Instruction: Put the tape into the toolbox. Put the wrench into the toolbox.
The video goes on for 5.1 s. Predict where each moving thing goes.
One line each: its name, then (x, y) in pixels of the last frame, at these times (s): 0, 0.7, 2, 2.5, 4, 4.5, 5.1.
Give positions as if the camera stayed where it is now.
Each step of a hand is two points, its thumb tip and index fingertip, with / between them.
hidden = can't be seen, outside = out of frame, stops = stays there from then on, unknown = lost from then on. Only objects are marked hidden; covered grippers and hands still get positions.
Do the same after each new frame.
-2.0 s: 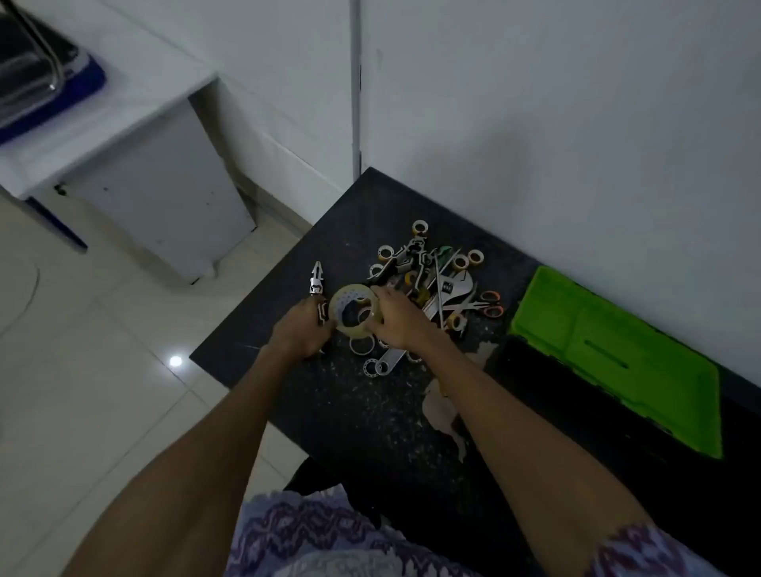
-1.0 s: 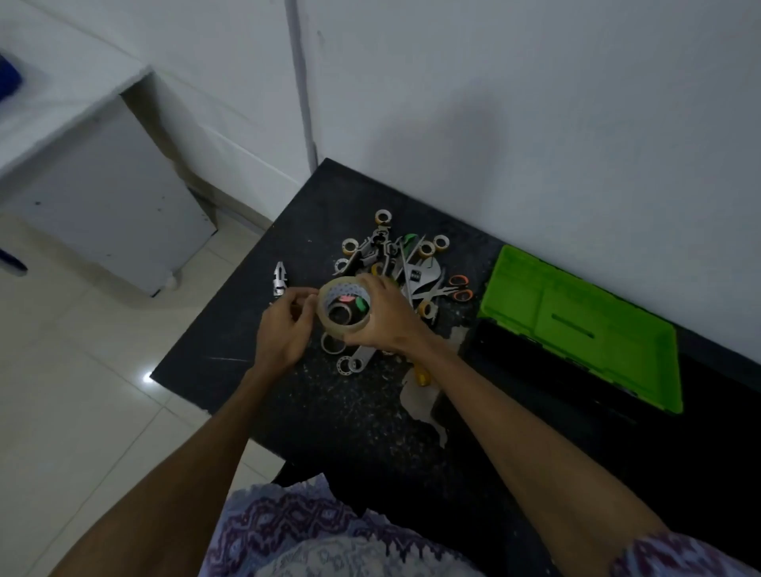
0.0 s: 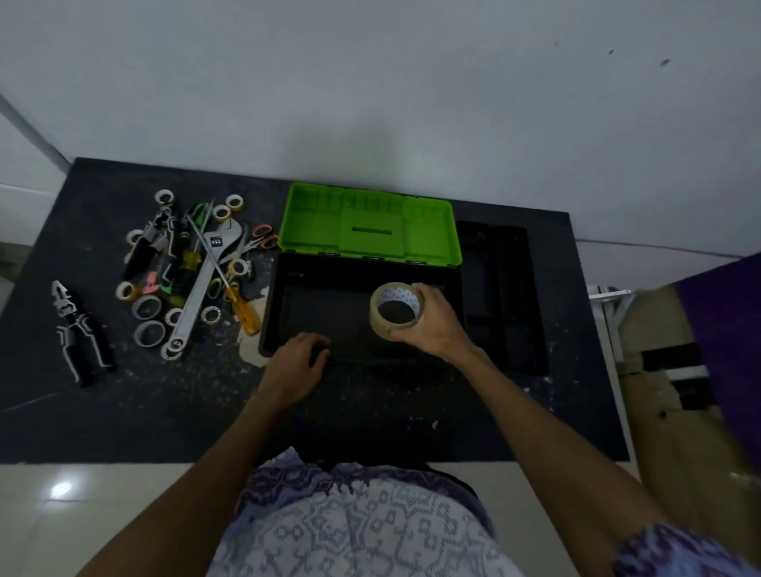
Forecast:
large clear tape roll: (396, 309) (423, 331) (426, 338) stops
silver adjustable wrench: (200, 288) (200, 288) (200, 288) (200, 288) (207, 305) (276, 297) (375, 301)
left hand: (326, 350)/(327, 342) (331, 354)/(335, 351) (291, 330)/(303, 324) (173, 340)/(170, 334) (149, 279)/(163, 279) (231, 275)/(235, 283) (329, 322)/(328, 320)
right hand: (386, 333)/(412, 287) (422, 351)/(434, 305) (320, 319)/(319, 295) (200, 316)/(209, 308) (216, 317)/(205, 315) (307, 312)/(295, 312) (397, 298)/(390, 305)

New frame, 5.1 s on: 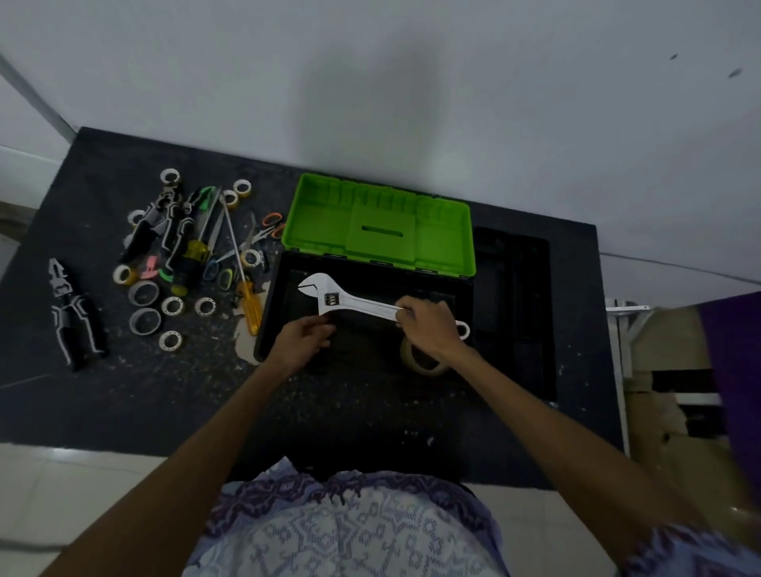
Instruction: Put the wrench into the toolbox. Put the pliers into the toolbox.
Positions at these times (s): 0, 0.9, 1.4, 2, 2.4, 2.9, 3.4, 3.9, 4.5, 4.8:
black and white cutting pliers: (156, 214) (156, 214) (156, 214) (156, 214) (156, 214) (156, 214) (160, 221) (189, 226) (281, 265) (307, 295)
left hand: (328, 329)/(327, 325) (347, 363)/(348, 360) (346, 364)/(348, 360) (261, 314)/(267, 306) (173, 321)/(179, 317) (121, 255)/(114, 251) (129, 237)/(137, 239) (169, 223)/(180, 227) (272, 271)/(266, 265) (308, 305)/(303, 303)
right hand: (401, 310)/(393, 315) (402, 316)/(401, 301) (412, 311)/(399, 308) (288, 294)/(277, 295) (213, 279)/(208, 278) (151, 228)/(177, 243) (158, 222)/(181, 222) (199, 242)/(219, 236) (279, 291)/(311, 276) (309, 323)/(333, 285)

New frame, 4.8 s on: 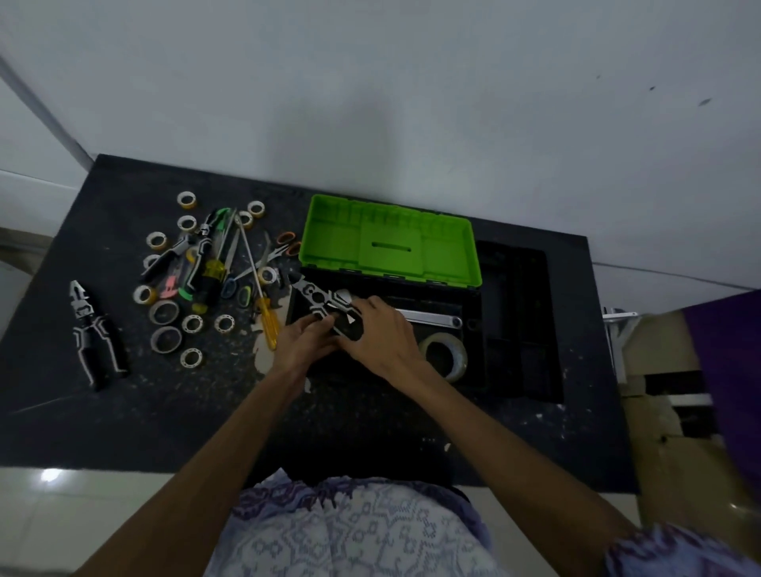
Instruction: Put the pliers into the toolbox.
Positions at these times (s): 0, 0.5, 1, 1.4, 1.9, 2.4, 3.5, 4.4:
black and white cutting pliers: (329, 308) (368, 337) (357, 357) (351, 359) (351, 362) (362, 365) stops
left hand: (333, 317)/(324, 316) (319, 375)/(330, 364) (320, 384)/(328, 368) (320, 385)/(327, 367) (320, 387)/(326, 367) (307, 373)/(321, 360) (144, 273)/(142, 259) (172, 271)/(177, 264)
right hand: (334, 335)/(354, 298) (378, 358)/(389, 325) (369, 371)/(370, 339) (366, 369)/(361, 343) (375, 363)/(364, 348) (341, 339)/(333, 333) (185, 271)/(203, 286) (202, 258)/(221, 266)

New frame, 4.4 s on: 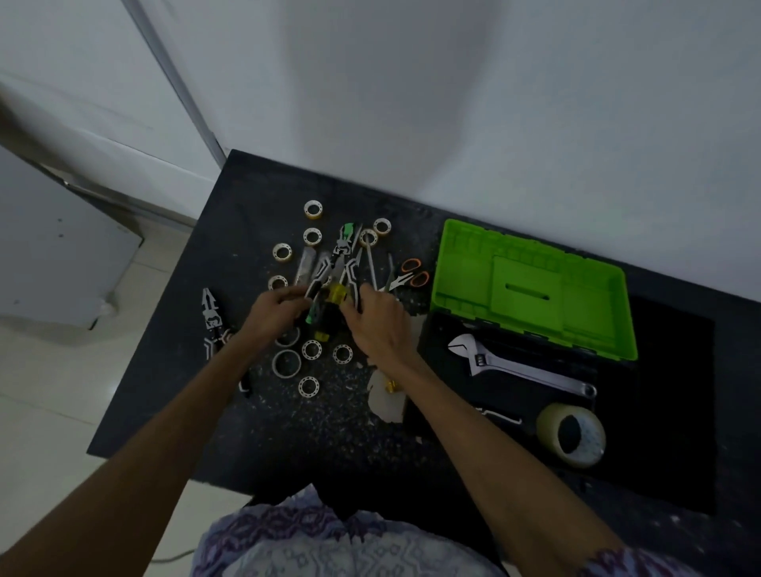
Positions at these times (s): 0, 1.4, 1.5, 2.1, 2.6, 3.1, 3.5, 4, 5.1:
black and white long-nose pliers: (338, 264) (528, 437) (528, 437) (515, 425) (507, 425) (496, 429) (491, 426) (478, 416) (478, 416)
left hand: (308, 300)/(311, 290) (500, 454)/(525, 410) (498, 461)/(528, 415) (500, 435)/(498, 400) (476, 448)/(487, 415) (482, 426)/(485, 404) (475, 433)/(490, 406) (417, 407)/(425, 391) (213, 385)/(224, 368)
right hand: (345, 297)/(363, 307) (557, 432)/(541, 431) (560, 432)/(543, 428) (549, 419)/(533, 424) (537, 422)/(522, 422) (562, 431)/(549, 422) (566, 448)/(553, 437) (540, 425)/(524, 417) (253, 375)/(251, 363)

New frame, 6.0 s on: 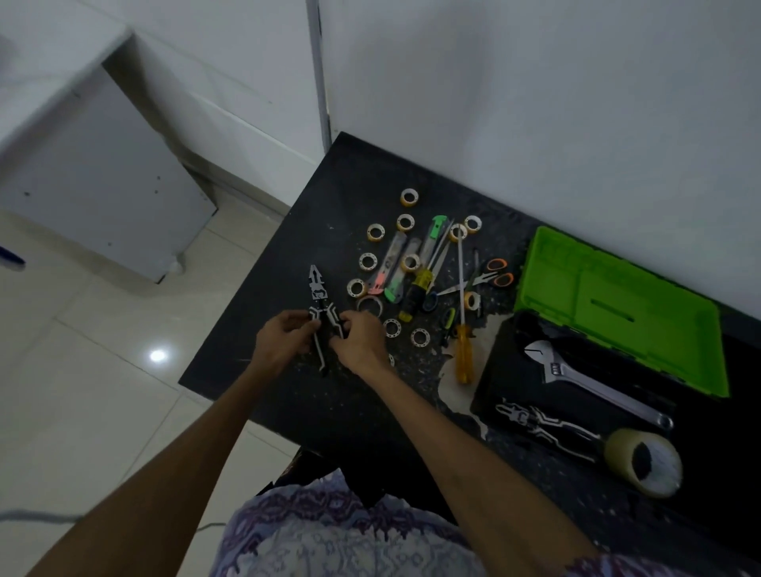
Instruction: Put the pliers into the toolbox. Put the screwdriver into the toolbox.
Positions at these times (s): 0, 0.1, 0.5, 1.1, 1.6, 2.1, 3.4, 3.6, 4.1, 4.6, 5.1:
black and white combination pliers: (325, 314) (334, 321) (418, 349) (586, 394) (590, 416) (565, 407) (560, 401) stops
left hand: (317, 323)/(310, 316) (326, 326)/(323, 320) (411, 362)/(415, 360) (581, 411)/(567, 398) (494, 413)/(491, 370) (486, 411)/(487, 374) (485, 409)/(486, 378) (477, 376)/(483, 364) (460, 344)/(458, 337) (450, 338)/(447, 332) (452, 318)/(451, 315)
right hand: (331, 339)/(337, 322) (343, 346)/(344, 331) (433, 370)/(429, 356) (596, 442)/(603, 411) (614, 457)/(614, 412) (593, 440)/(587, 406) (579, 390)/(569, 380) (561, 366)/(551, 359) (472, 327)/(476, 309) (465, 335)/(480, 313) (462, 334)/(466, 320)

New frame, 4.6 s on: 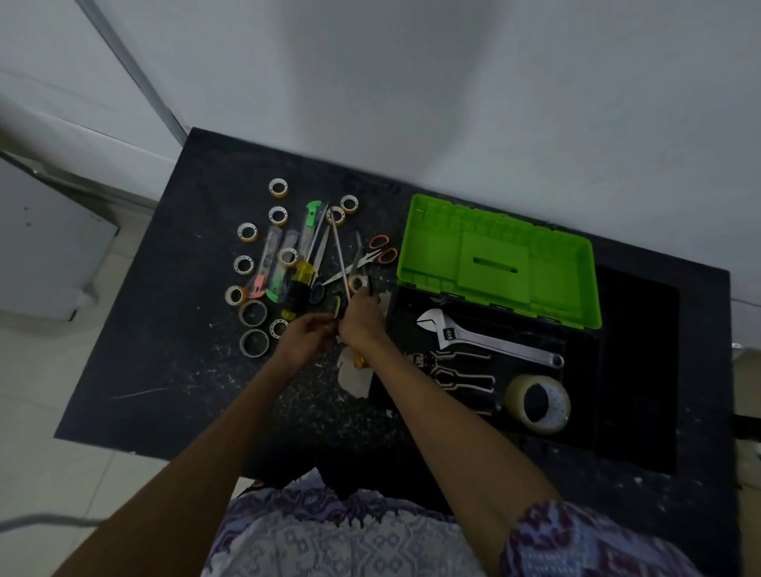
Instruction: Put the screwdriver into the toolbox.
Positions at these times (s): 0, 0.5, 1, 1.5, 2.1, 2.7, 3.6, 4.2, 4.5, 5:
orange-handled screwdriver: (351, 306) (339, 310) (400, 324) (519, 350) (530, 348) (525, 351) (518, 350) stops
yellow and black screwdriver: (304, 272) (304, 272) (304, 272) (304, 272) (304, 272) (304, 272) (304, 272) (303, 272) (303, 271) (393, 293)
left hand: (330, 327)/(330, 321) (322, 309)/(326, 304) (394, 323)/(390, 305) (442, 408)/(444, 393) (446, 404)/(445, 394) (441, 412)/(446, 401) (288, 323)/(295, 309) (287, 312)/(286, 294) (277, 314)/(284, 298) (378, 353)/(374, 330)
right hand: (349, 320)/(364, 294) (339, 322)/(345, 306) (402, 332)/(402, 317) (528, 363)/(518, 348) (552, 356)/(535, 338) (543, 367)/(529, 355) (333, 302)/(336, 310) (284, 281)/(308, 284) (290, 286)/(303, 284) (385, 314)/(389, 298)

